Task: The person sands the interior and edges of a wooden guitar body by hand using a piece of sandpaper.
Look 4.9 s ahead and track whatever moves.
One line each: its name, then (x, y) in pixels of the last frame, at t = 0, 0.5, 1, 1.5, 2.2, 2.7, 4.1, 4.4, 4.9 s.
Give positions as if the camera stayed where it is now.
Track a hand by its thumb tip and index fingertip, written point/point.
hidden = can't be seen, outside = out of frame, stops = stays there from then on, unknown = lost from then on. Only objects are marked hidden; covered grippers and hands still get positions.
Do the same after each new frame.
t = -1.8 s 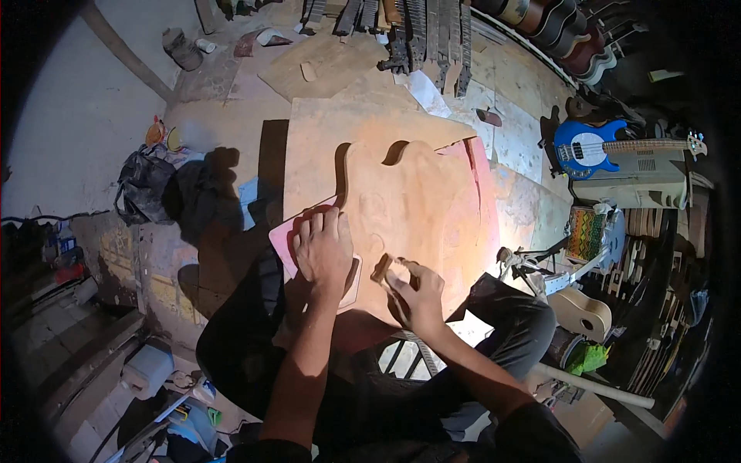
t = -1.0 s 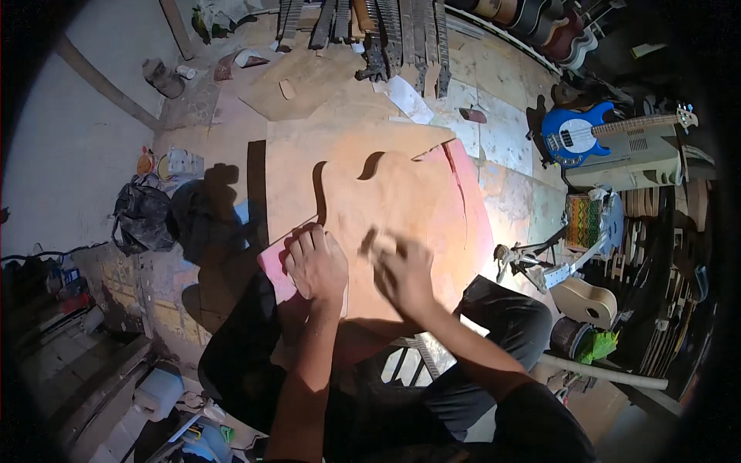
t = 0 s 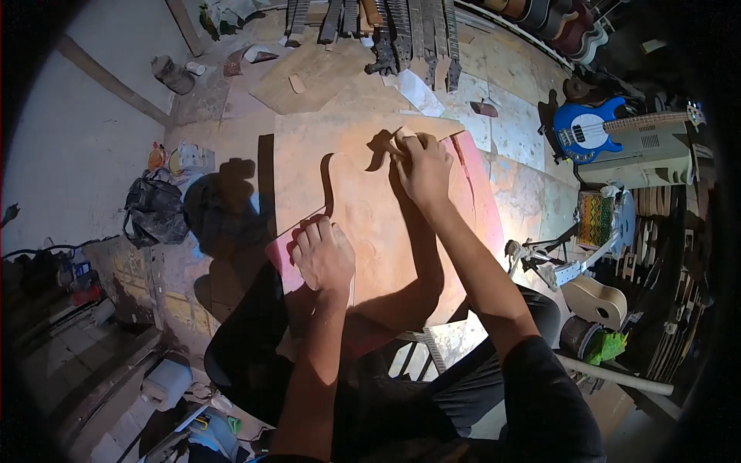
piece of sandpaper: (404, 138) (377, 188) (368, 185) (416, 145) (449, 147) (409, 221) (447, 147) (413, 186) (427, 141)
ribbed sanding block: (399, 135) (368, 186) (359, 184) (407, 145) (438, 149) (399, 218) (439, 147) (404, 184) (419, 141)
right hand: (397, 160)/(401, 143) (372, 210)/(372, 195) (369, 205)/(368, 192) (406, 162)/(412, 149) (433, 170)/(440, 163) (402, 244)/(404, 232) (435, 165)/(444, 153) (405, 209)/(409, 192) (421, 150)/(427, 139)

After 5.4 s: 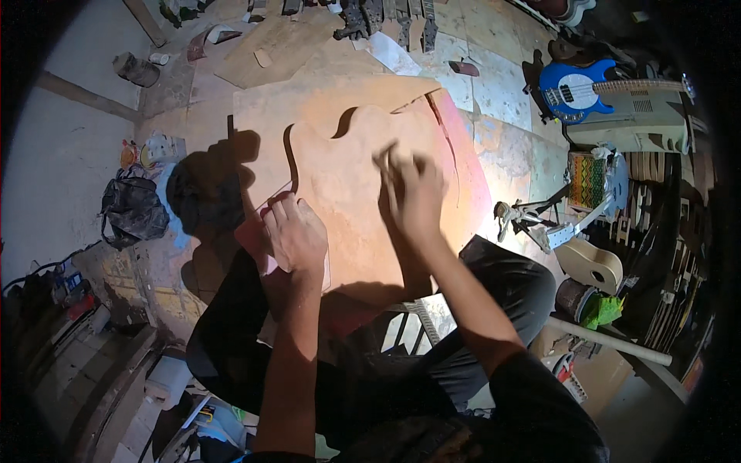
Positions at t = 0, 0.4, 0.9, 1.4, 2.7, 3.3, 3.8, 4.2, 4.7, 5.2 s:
piece of sandpaper: (399, 155) (391, 177) (389, 119) (391, 98) (396, 137) (361, 139) (347, 136) (364, 116) (322, 147) (350, 213)
ribbed sanding block: (390, 153) (380, 173) (380, 118) (383, 99) (386, 136) (351, 138) (337, 136) (354, 116) (312, 147) (340, 213)
right hand: (389, 175)/(394, 156) (380, 193)/(383, 175) (384, 140)/(386, 121) (392, 121)/(390, 99) (390, 160)/(395, 141) (359, 159)/(358, 141) (346, 158)/(346, 142) (360, 136)/(363, 117) (325, 173)/(321, 155) (356, 243)/(348, 227)

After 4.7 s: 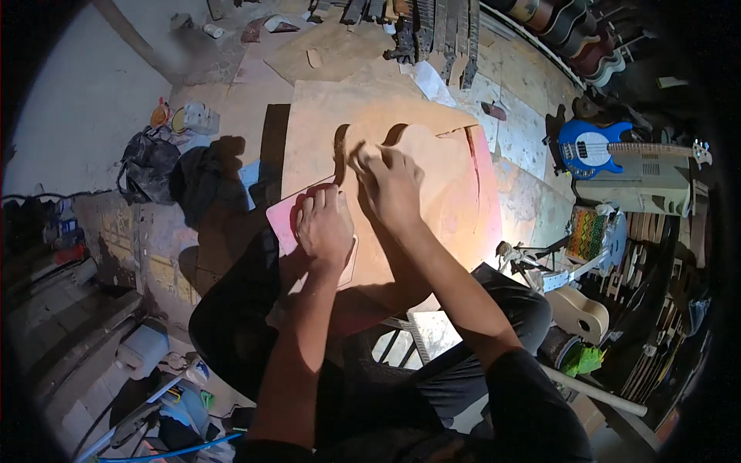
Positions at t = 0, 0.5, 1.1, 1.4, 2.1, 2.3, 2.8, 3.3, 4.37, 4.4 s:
piece of sandpaper: (368, 153) (380, 218) (377, 206) (387, 254) (393, 261) (369, 201) (369, 197) (405, 149) (428, 238) (428, 238)
ribbed sanding block: (359, 150) (370, 216) (368, 205) (378, 252) (382, 259) (359, 199) (359, 196) (401, 151) (428, 234) (428, 235)
left hand: (341, 197)/(333, 189) (324, 200)/(322, 196) (329, 198)/(324, 195) (328, 196)/(325, 192) (324, 197)/(322, 192) (324, 196)/(321, 191) (325, 197)/(322, 191) (356, 223)/(351, 196) (380, 258)/(371, 217) (377, 253)/(367, 212)
right hand: (366, 177)/(366, 160) (379, 247)/(376, 230) (372, 226)/(369, 208) (383, 266)/(378, 249) (386, 282)/(383, 266) (368, 224)/(364, 207) (366, 225)/(363, 207) (410, 183)/(415, 158) (426, 250)/(436, 225) (425, 250)/(436, 225)

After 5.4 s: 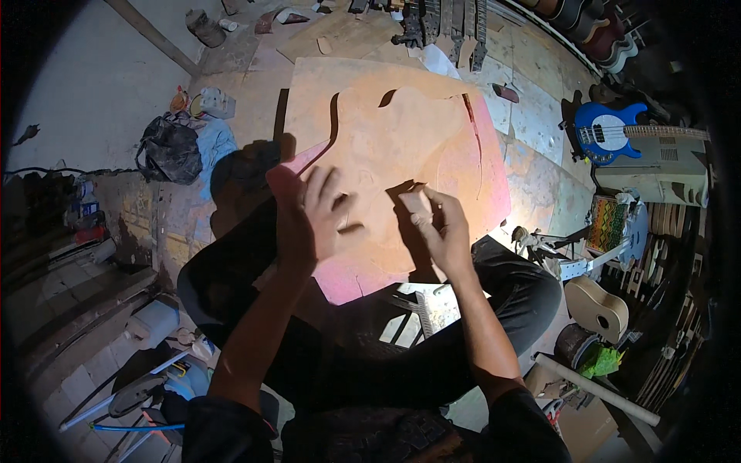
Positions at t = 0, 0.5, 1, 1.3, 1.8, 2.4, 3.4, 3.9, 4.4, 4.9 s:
piece of sandpaper: (415, 204) (404, 236) (411, 244) (399, 255) (401, 253) (376, 211) (378, 162) (367, 162) (382, 218) (368, 156)
ribbed sanding block: (415, 199) (408, 243) (417, 249) (403, 260) (402, 259) (366, 209) (368, 160) (358, 161) (370, 215) (359, 155)
left hand: (359, 226)/(350, 193) (390, 220)/(390, 200) (385, 233)/(397, 212) (379, 240)/(400, 217) (384, 243)/(398, 209) (335, 167)/(317, 146) (340, 170)/(325, 156) (337, 171)/(323, 158) stops
right hand: (416, 218)/(427, 192) (425, 215)/(399, 212) (439, 214)/(409, 213) (407, 224)/(386, 224) (423, 232)/(391, 224) (369, 235)/(370, 206) (377, 183)/(369, 158) (368, 188)/(363, 169) (373, 237)/(370, 223) (362, 178)/(360, 162)

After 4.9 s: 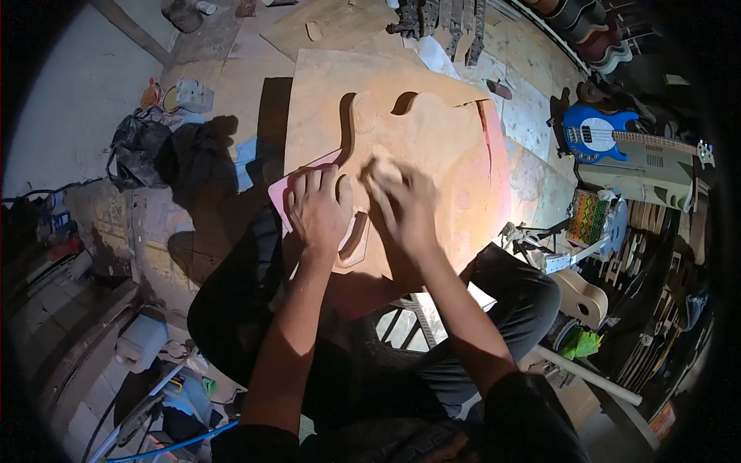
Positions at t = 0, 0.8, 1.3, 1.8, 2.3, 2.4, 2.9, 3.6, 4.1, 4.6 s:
piece of sandpaper: (384, 170) (381, 160) (391, 216) (393, 222) (386, 154) (393, 196) (400, 199) (385, 165) (395, 195) (437, 246)
ribbed sanding block: (374, 168) (370, 158) (381, 213) (382, 219) (375, 152) (383, 193) (390, 197) (376, 163) (385, 192) (436, 241)
left hand: (344, 180)/(331, 167) (340, 179)/(332, 166) (339, 181)/(332, 167) (340, 180)/(332, 165) (343, 177)/(333, 165) (343, 178)/(332, 166) (354, 182)/(333, 168) (349, 180)/(331, 168) (342, 177)/(333, 167) (380, 207)/(366, 167)
right hand: (377, 193)/(376, 176) (378, 195)/(378, 177) (382, 234)/(381, 219) (385, 245)/(385, 233) (381, 175)/(381, 159) (384, 221)/(383, 206) (393, 224)/(392, 208) (380, 190)/(377, 172) (384, 214)/(384, 200) (434, 265)/(443, 243)

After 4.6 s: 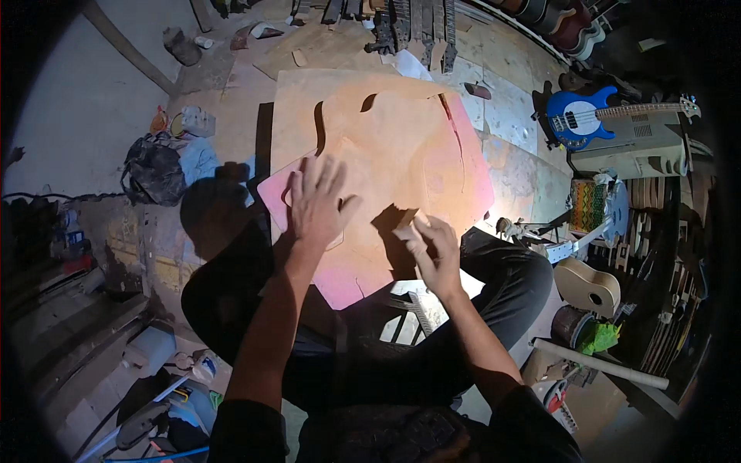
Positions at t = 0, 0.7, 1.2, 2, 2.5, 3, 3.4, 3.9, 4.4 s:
piece of sandpaper: (411, 227) (413, 216) (422, 213) (427, 227) (409, 219) (405, 211) (364, 182) (353, 185) (352, 196)
ribbed sanding block: (409, 221) (414, 213) (423, 209) (435, 226) (435, 225) (437, 206) stops
left hand: (356, 198)/(340, 163) (367, 211)/(348, 171) (371, 219)/(341, 174) (377, 210)/(357, 172) (342, 181)/(321, 154) (336, 175)/(311, 162) (333, 177)/(308, 167) stops
right hand: (410, 245)/(416, 223) (413, 224)/(421, 206) (419, 220)/(429, 201) (435, 212)/(426, 203) (418, 219)/(425, 208) (399, 220)/(406, 215) (374, 209)/(361, 184) (360, 205)/(353, 186) (363, 210)/(351, 198)

